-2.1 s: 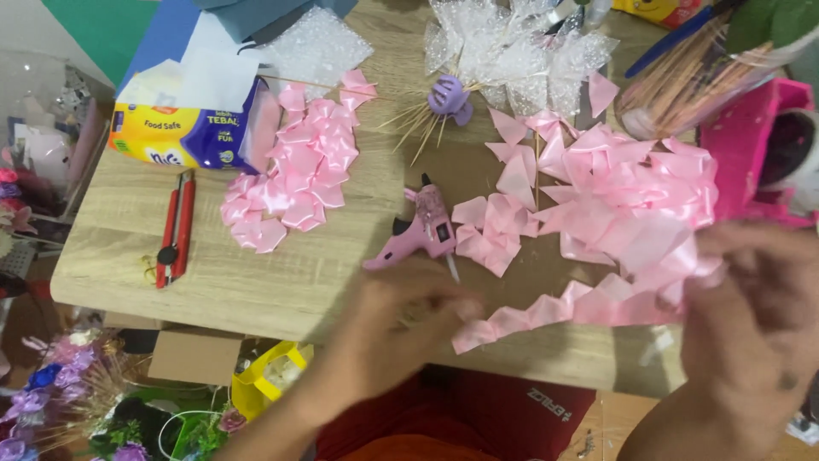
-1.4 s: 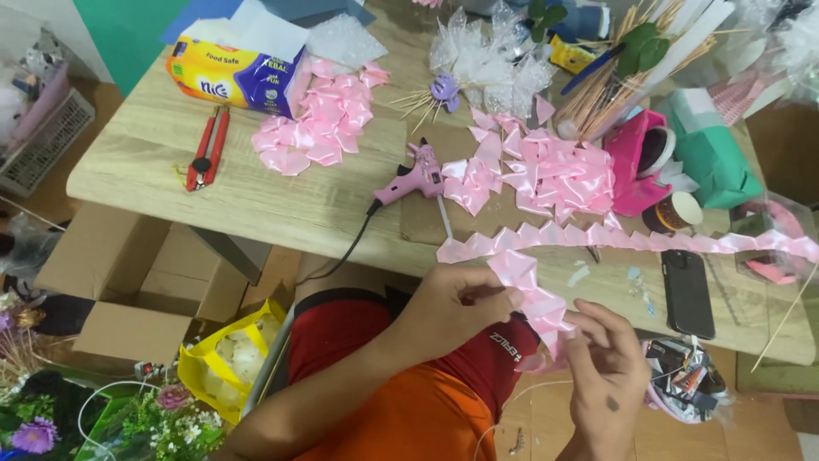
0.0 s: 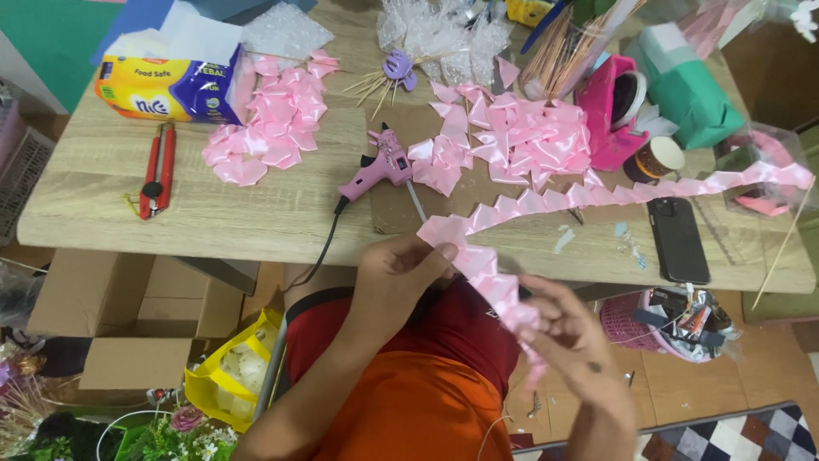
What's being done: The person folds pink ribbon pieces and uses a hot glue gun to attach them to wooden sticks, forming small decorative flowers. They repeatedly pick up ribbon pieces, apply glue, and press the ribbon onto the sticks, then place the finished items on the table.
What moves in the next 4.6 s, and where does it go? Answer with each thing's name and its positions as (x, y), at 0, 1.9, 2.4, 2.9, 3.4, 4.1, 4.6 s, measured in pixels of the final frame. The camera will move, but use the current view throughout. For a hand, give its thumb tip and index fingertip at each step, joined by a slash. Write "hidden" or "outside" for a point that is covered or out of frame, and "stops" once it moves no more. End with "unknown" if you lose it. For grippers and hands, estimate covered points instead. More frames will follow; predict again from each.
pink hot glue gun: (383, 165) (316, 176) (353, 145) (389, 114) (376, 113) (389, 218) (389, 217)
short pink ribbon petal strip: (493, 284) (570, 226) stops
folded pink ribbon petal: (421, 151) (421, 151) (421, 151) (421, 151) (418, 146) (459, 225) (444, 230)
left hand: (452, 249)/(449, 272) (305, 201)/(306, 152) (380, 177)/(360, 151) (406, 139)/(391, 126) (405, 142)/(385, 126) (440, 233)/(419, 204) (436, 229)/(412, 208)
right hand: (525, 335)/(524, 280) (607, 76)/(606, 76) (637, 326)/(633, 334) (573, 327)/(562, 329) (529, 286)/(526, 306) (458, 224)/(449, 217) (464, 241)/(466, 233)

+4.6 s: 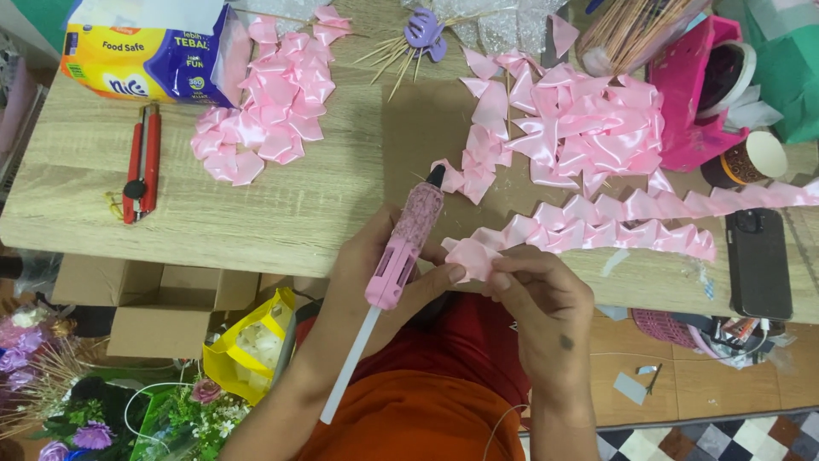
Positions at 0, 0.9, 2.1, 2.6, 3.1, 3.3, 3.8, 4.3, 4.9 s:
pink hot glue gun: (404, 243) (392, 259) (458, 169) (354, 174) (309, 220) (275, 233) (309, 240) (281, 246) (289, 241)
long pink ribbon petal strip: (646, 205) (646, 205) (646, 205) (646, 205) (646, 205) (646, 205) (646, 205) (663, 197) (716, 191)
folded pink ribbon petal: (472, 260) (473, 257) hidden (398, 182) (372, 223) (345, 231) (374, 240) (350, 242) (356, 239)
left hand: (463, 272)/(433, 238) (442, 270)/(418, 236) (457, 202)/(440, 175) (385, 192)/(378, 189) (357, 239)/(345, 238) (333, 250)/(319, 232) (359, 259)/(336, 268) (335, 257)/(302, 273) (340, 255)/(314, 269)
right hand: (495, 276)/(499, 266) (492, 277)/(504, 271) (468, 232)/(470, 220) (723, 241)/(718, 236) (551, 260)/(563, 224) (604, 278)/(589, 234) (591, 263)/(597, 231) (670, 146)/(654, 131) outside

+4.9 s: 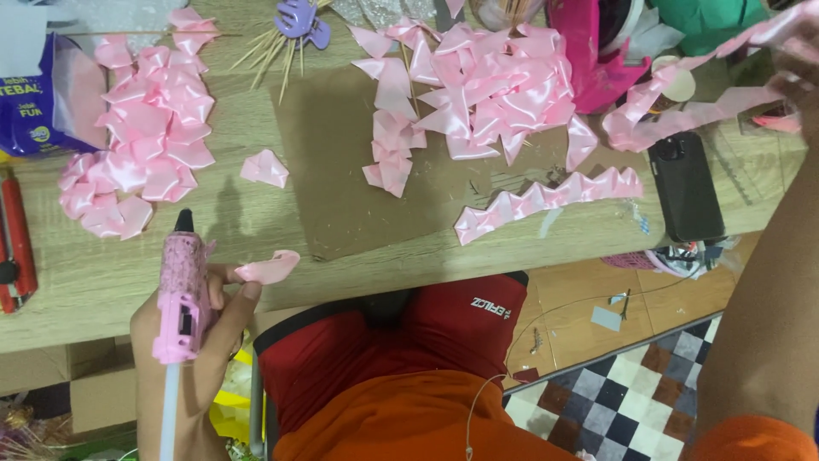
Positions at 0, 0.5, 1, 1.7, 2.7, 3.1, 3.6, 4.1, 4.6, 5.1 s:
pink hot glue gun: (182, 295) (190, 296) (256, 275) (358, 206) (264, 260) (250, 248) (271, 248) (339, 254) (345, 258) (347, 257)
short pink ribbon petal strip: (548, 197) (548, 197) (555, 195) (527, 201) (491, 203) (501, 203) (505, 204) (497, 209) stops
long pink ribbon petal strip: (633, 122) (651, 120) (651, 120) (651, 120) (651, 120) (651, 120) (651, 120) (651, 120) hidden hidden
folded pink ribbon petal: (267, 268) (280, 269) (332, 262) (393, 226) (364, 225) (352, 216) stops
left hand: (249, 291)/(220, 316) (260, 292)/(245, 299) (314, 280)/(308, 277) (366, 236)/(360, 225) (298, 267)/(262, 248) (285, 261)/(280, 264) (299, 261)/(289, 272) (349, 266)/(308, 278) (334, 258)/(303, 279) (336, 267)/(301, 280)
right hand: (794, 72)/(798, 32) (599, 192)/(595, 174) (473, 239)/(459, 204) (460, 222)/(446, 203) (365, 228)/(354, 213) (395, 199)/(385, 198) (404, 224)/(399, 191) (397, 222)/(388, 210) (388, 219)/(392, 225) (389, 219)/(390, 221)

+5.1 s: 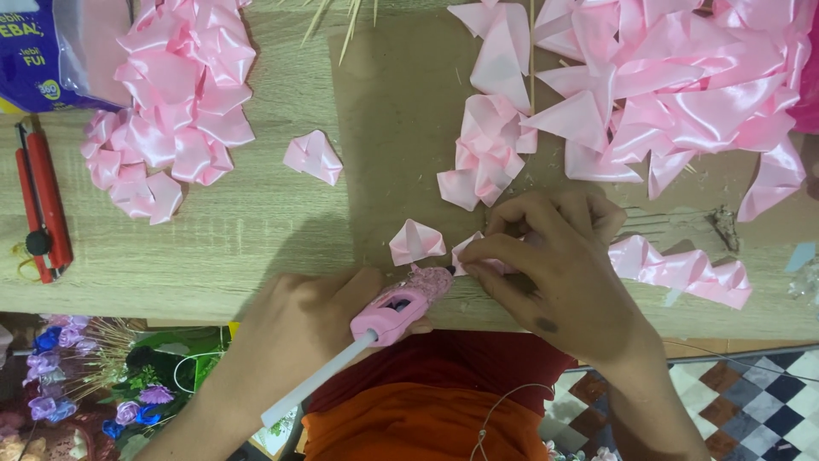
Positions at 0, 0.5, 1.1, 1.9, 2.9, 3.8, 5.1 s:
pink hot glue gun: (402, 305) (401, 294) (317, 227) (272, 267) stops
folded pink ribbon petal: (416, 242) (416, 242) (416, 242) (415, 234) (455, 257) (455, 243) (454, 255)
left hand: (388, 309)/(344, 323) (409, 307)/(356, 310) (304, 264)/(289, 223) (398, 239)/(415, 259) (454, 247)/(447, 265) (440, 233)/(437, 273) (458, 256)/(445, 246)
right hand: (464, 262)/(465, 266) (467, 264)/(481, 260) (468, 258)/(478, 255) (474, 253)/(479, 246) (472, 253)/(478, 252) (475, 251)/(478, 252) (483, 254)/(477, 271)

